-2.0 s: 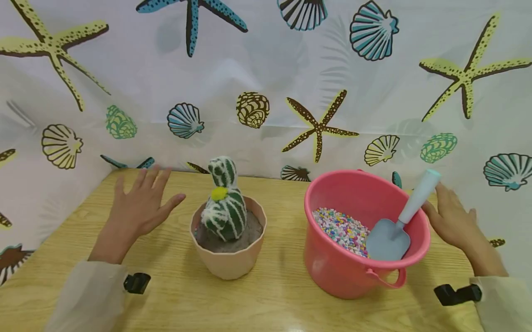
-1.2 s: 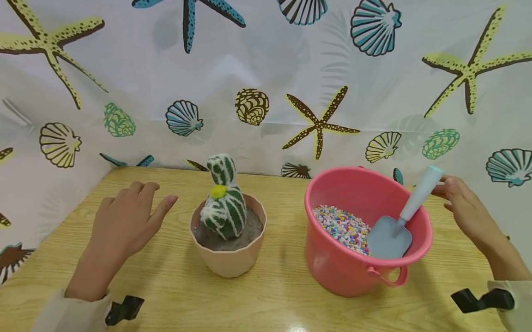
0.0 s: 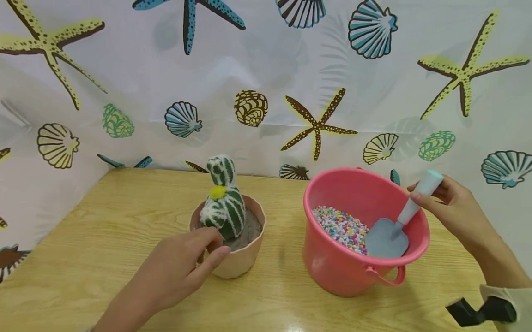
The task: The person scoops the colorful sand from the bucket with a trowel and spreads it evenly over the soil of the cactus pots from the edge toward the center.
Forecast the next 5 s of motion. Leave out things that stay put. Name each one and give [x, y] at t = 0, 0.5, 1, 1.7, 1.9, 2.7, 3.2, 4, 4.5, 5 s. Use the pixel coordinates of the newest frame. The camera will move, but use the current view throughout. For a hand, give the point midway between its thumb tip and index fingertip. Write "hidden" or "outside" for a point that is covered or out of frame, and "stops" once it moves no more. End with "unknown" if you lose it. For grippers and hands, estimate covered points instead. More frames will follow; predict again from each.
light blue plastic trowel: [398, 225] [396, 225] [399, 220] [388, 207] [387, 207] [381, 213] [375, 213] [376, 207] [363, 210] [360, 211]
left hand: [218, 243] [254, 233] [278, 214] [304, 205] stops
right hand: [383, 188] [381, 187] [381, 183] [370, 176] [370, 178] [363, 190] [354, 185] [366, 172] [366, 169] [357, 174]

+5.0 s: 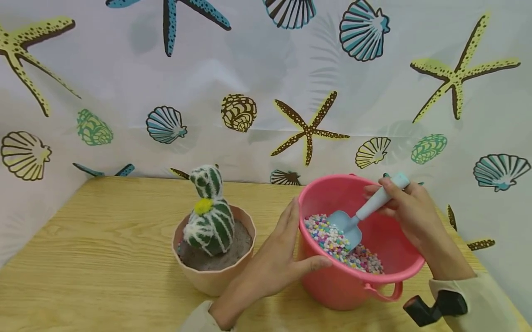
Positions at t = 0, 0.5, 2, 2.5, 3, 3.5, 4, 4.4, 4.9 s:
light blue plastic trowel: [355, 219] [362, 217] [364, 203] [367, 198] [368, 195] [360, 192] [338, 193] [317, 197] [302, 197]
right hand: [352, 181] [364, 177] [373, 172] [378, 169] [383, 168] [380, 167] [359, 166] [339, 168] [323, 167]

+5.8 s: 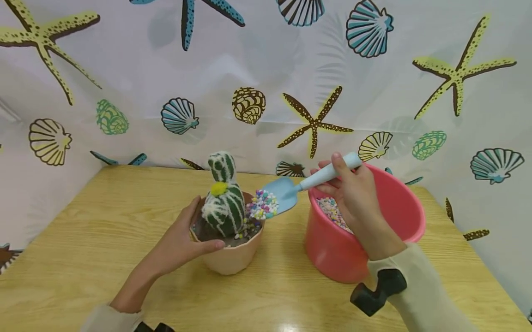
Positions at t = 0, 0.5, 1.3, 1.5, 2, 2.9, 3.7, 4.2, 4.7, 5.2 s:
light blue plastic trowel: [298, 188] [289, 184] [294, 180] [318, 170] [346, 169] [375, 179] [381, 188] [375, 193] [368, 190] [357, 185]
left hand: [203, 210] [206, 209] [204, 211] [202, 212] [203, 221] [248, 248] [291, 211] [303, 197] [311, 189] [309, 190]
right hand: [311, 157] [295, 150] [302, 144] [330, 135] [362, 134] [385, 144] [372, 155] [364, 163] [360, 161] [363, 156]

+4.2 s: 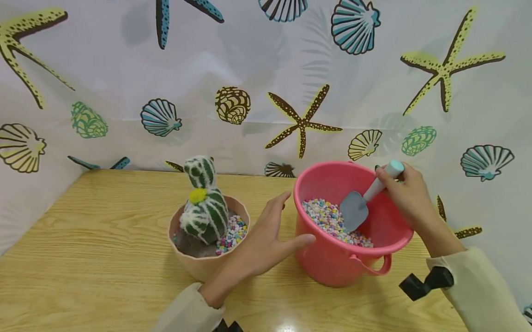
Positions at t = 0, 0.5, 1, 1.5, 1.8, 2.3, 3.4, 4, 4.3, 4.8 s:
light blue plastic trowel: [364, 200] [356, 197] [345, 192] [348, 196] [350, 195] [354, 191] [357, 187] [355, 181] [353, 178] [340, 175]
left hand: [287, 206] [294, 198] [293, 199] [293, 199] [293, 198] [292, 199] [291, 201] [286, 204] [279, 208] [263, 221]
right hand: [353, 169] [349, 167] [351, 162] [362, 165] [364, 166] [372, 165] [376, 165] [374, 160] [374, 156] [361, 153]

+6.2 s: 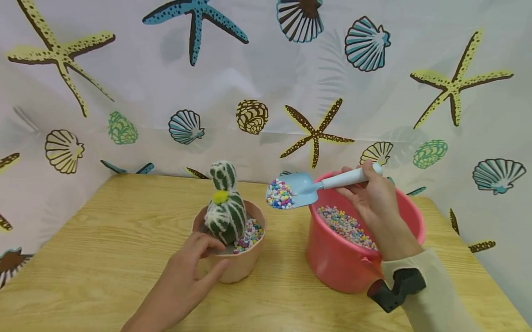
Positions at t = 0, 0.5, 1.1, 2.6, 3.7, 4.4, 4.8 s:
light blue plastic trowel: [318, 185] [312, 188] [306, 194] [305, 194] [299, 196] [277, 198] [280, 192]
left hand: [220, 244] [196, 221] [206, 218] [211, 216] stops
right hand: [341, 162] [333, 162] [325, 167] [324, 168] [312, 164] [277, 160] [278, 159]

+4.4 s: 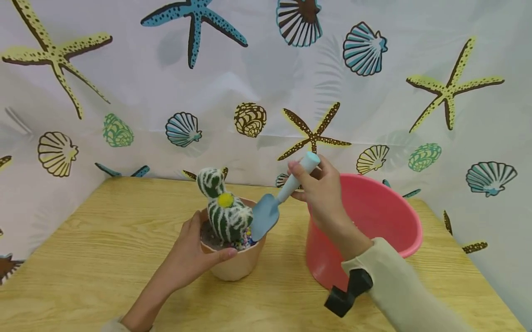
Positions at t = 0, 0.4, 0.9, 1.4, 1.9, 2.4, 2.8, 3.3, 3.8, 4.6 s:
light blue plastic trowel: [277, 201] [280, 195] [283, 193] [297, 189] [315, 187] [337, 184] [354, 182] [368, 180] [371, 189] [375, 199]
left hand: [210, 220] [211, 221] [207, 223] [200, 226] [207, 234] [226, 240] [240, 240] [261, 234] [278, 224] [291, 211]
right hand: [276, 163] [277, 162] [290, 157] [306, 154] [327, 152] [352, 150] [369, 149] [382, 150] [382, 157] [376, 167]

